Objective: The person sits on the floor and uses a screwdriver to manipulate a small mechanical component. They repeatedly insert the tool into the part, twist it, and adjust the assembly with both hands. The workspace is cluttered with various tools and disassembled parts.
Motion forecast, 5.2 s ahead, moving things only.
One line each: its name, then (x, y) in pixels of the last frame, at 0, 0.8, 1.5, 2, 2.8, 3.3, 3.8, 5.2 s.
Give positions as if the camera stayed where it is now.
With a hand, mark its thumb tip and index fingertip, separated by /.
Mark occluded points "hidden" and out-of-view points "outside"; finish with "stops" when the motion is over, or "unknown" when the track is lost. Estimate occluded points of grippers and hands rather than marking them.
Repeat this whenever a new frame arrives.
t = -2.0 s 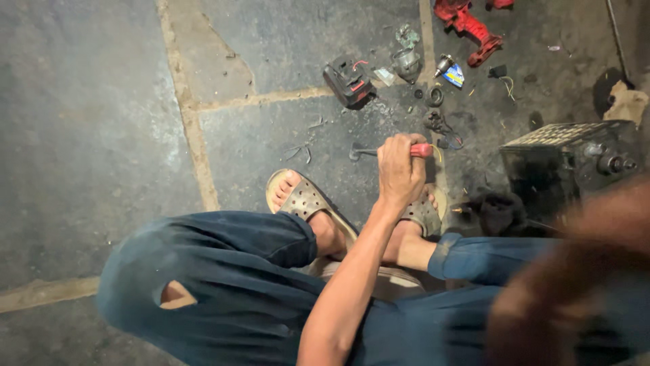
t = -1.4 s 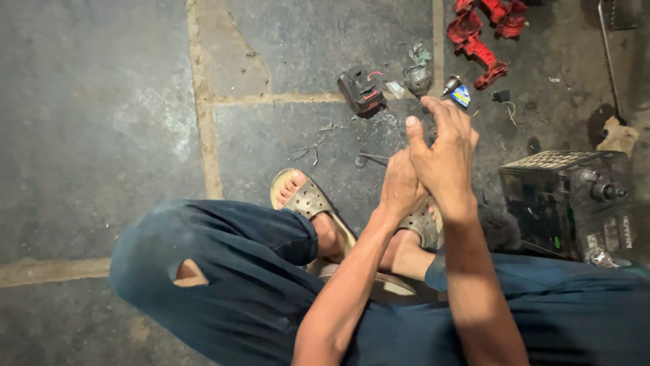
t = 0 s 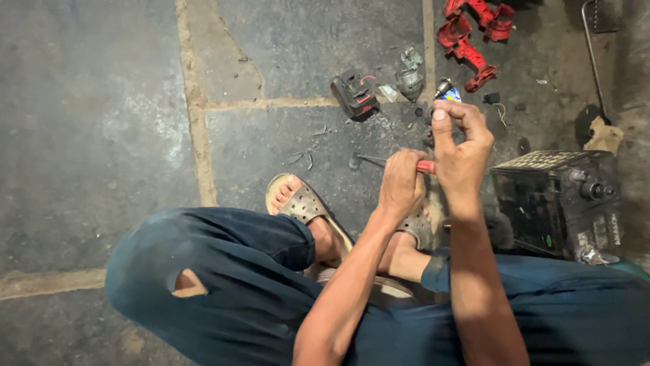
red-handled screwdriver: (402, 164) (395, 160) (395, 159) (395, 158) (394, 157) (396, 158) (397, 159) (374, 156)
left hand: (417, 170)/(425, 157) (410, 163)/(417, 153) (409, 163)/(414, 151) (407, 163)/(413, 149) (406, 163)/(413, 148) (414, 162)/(409, 155) (413, 165)/(420, 153) (418, 154)/(412, 134)
right hand: (440, 111)/(440, 107) (449, 108)/(451, 104) (479, 107)/(480, 101) (478, 107)/(480, 100) (478, 113)/(479, 105) (403, 108)/(399, 117) (427, 118)/(432, 109) (386, 132)/(392, 119)

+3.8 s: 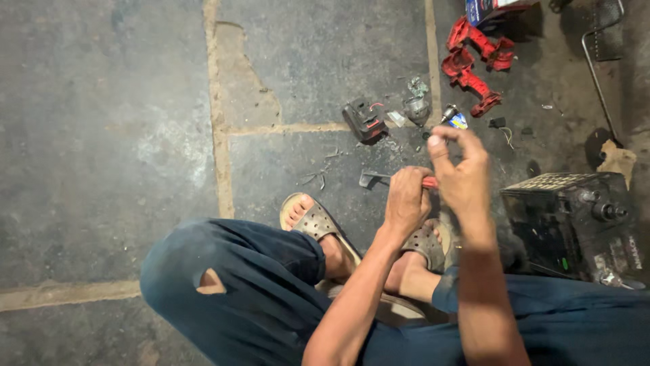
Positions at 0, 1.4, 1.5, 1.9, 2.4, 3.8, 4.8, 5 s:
red-handled screwdriver: (406, 180) (384, 178) (383, 179) (396, 187) (386, 186) (388, 188) (380, 186) (402, 184)
left hand: (422, 186)/(428, 174) (425, 175)/(419, 156) (429, 177)/(422, 160) (453, 184)/(441, 163) (439, 183)/(429, 166) (444, 192)/(423, 166) (420, 180)/(413, 167) (421, 181)/(414, 171)
right hand: (432, 141)/(437, 133) (395, 155)/(401, 143) (394, 157)/(400, 145) (412, 155)/(417, 142) (391, 164)/(396, 152) (396, 158)/(399, 149) (376, 156)/(378, 146) (418, 136)/(422, 122)

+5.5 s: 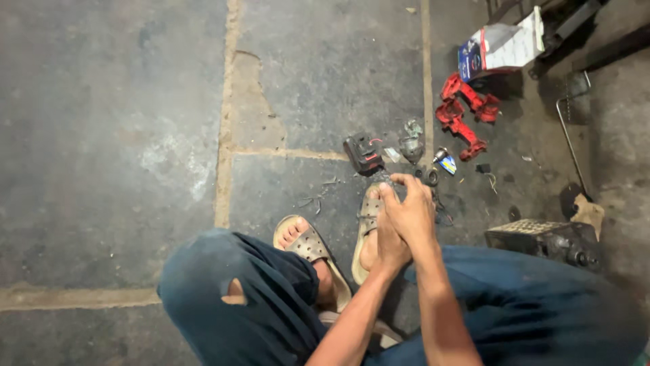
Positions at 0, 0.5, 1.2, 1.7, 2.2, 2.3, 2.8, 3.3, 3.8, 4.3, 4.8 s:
red-handled screwdriver: (376, 217) (375, 218) (374, 218) (373, 218) (391, 223) (370, 219) (371, 218) (376, 205) (413, 202) (401, 220) (404, 212)
small dark metal component: hidden hidden hidden hidden hidden hidden hidden hidden (286, 185) (298, 200) (315, 217)
left hand: (420, 223)/(410, 209) (423, 223)/(414, 213) (422, 225)/(411, 209) (421, 224)/(408, 205) (408, 220)/(402, 213) (408, 218)/(404, 208) (417, 220)/(408, 205) (397, 212)/(375, 188) (301, 180)/(287, 180) (304, 201)/(296, 197) (311, 210)/(316, 206)
right hand: (384, 188)/(395, 179) (381, 189)/(393, 182) (378, 192)/(390, 182) (378, 195)/(390, 186) (453, 177)/(454, 167) (407, 178)/(410, 170) (375, 194)/(381, 189) (359, 197)/(370, 178) (424, 204)/(421, 203) (407, 218)/(405, 219) (406, 212)/(409, 211)

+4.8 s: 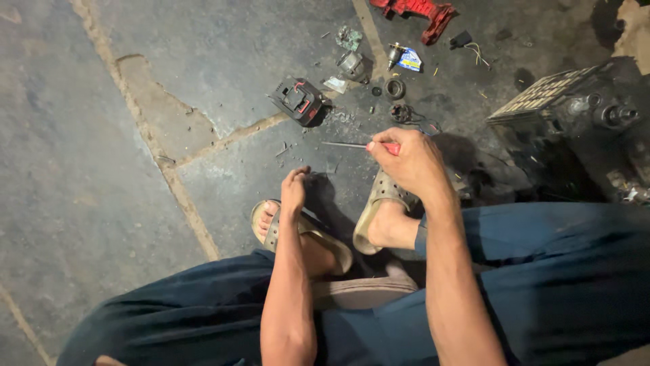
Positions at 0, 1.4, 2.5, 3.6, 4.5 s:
red-handled screwdriver: (370, 146) (371, 161) (409, 157) (390, 148) (383, 149)
small dark metal component: (305, 177) (318, 169) (340, 156) (330, 168) (330, 168)
left hand: (299, 171)/(305, 163) (322, 165)/(320, 164) (348, 161)/(337, 150) (405, 138)/(395, 140) (396, 137)/(388, 143)
right hand: (370, 147)/(377, 141) (375, 162)/(383, 149) (426, 158)/(425, 148) (390, 152)/(396, 140) (381, 151)/(385, 143)

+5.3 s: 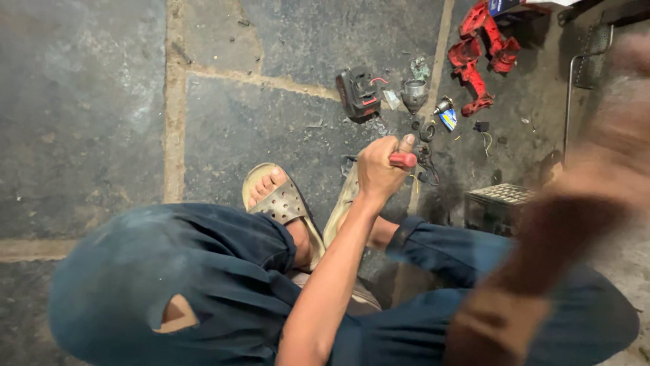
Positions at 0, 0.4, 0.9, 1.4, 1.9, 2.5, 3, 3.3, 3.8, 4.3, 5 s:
left hand: (415, 141)/(394, 157) (407, 146)/(399, 150) (403, 148)/(398, 152) (406, 149)/(394, 154) (412, 138)/(395, 158) (412, 137)/(394, 157) (425, 144)/(407, 159) (429, 160)/(415, 164) (423, 162)/(404, 164) (421, 162)/(412, 160) (417, 162)/(406, 163)
right hand: (515, 124)/(548, 85) (418, 118)/(417, 118) (411, 129)/(407, 128) (406, 127)/(403, 123) (453, 124)/(447, 117) (536, 167)/(528, 145) (481, 112)/(477, 104) (433, 124)/(439, 111) (420, 137)/(428, 122) (410, 143)/(417, 129) (401, 153)/(405, 134)

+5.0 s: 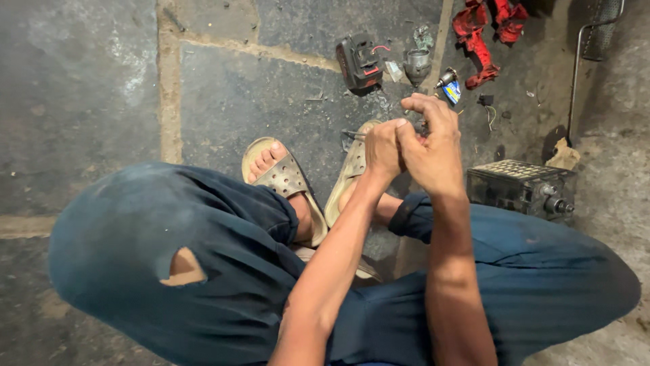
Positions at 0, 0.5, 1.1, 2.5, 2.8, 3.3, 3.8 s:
left hand: (420, 136)/(408, 137) (416, 136)/(402, 138) (412, 136)/(396, 143) (415, 136)/(409, 136) (422, 141)/(412, 144) (425, 146)/(418, 147) (425, 143)/(420, 144)
right hand: (404, 125)/(408, 104) (399, 128)/(402, 110) (411, 75)/(405, 76) (419, 102)/(410, 103) (426, 105)/(415, 106) (426, 111)/(421, 109) (422, 113)/(420, 109)

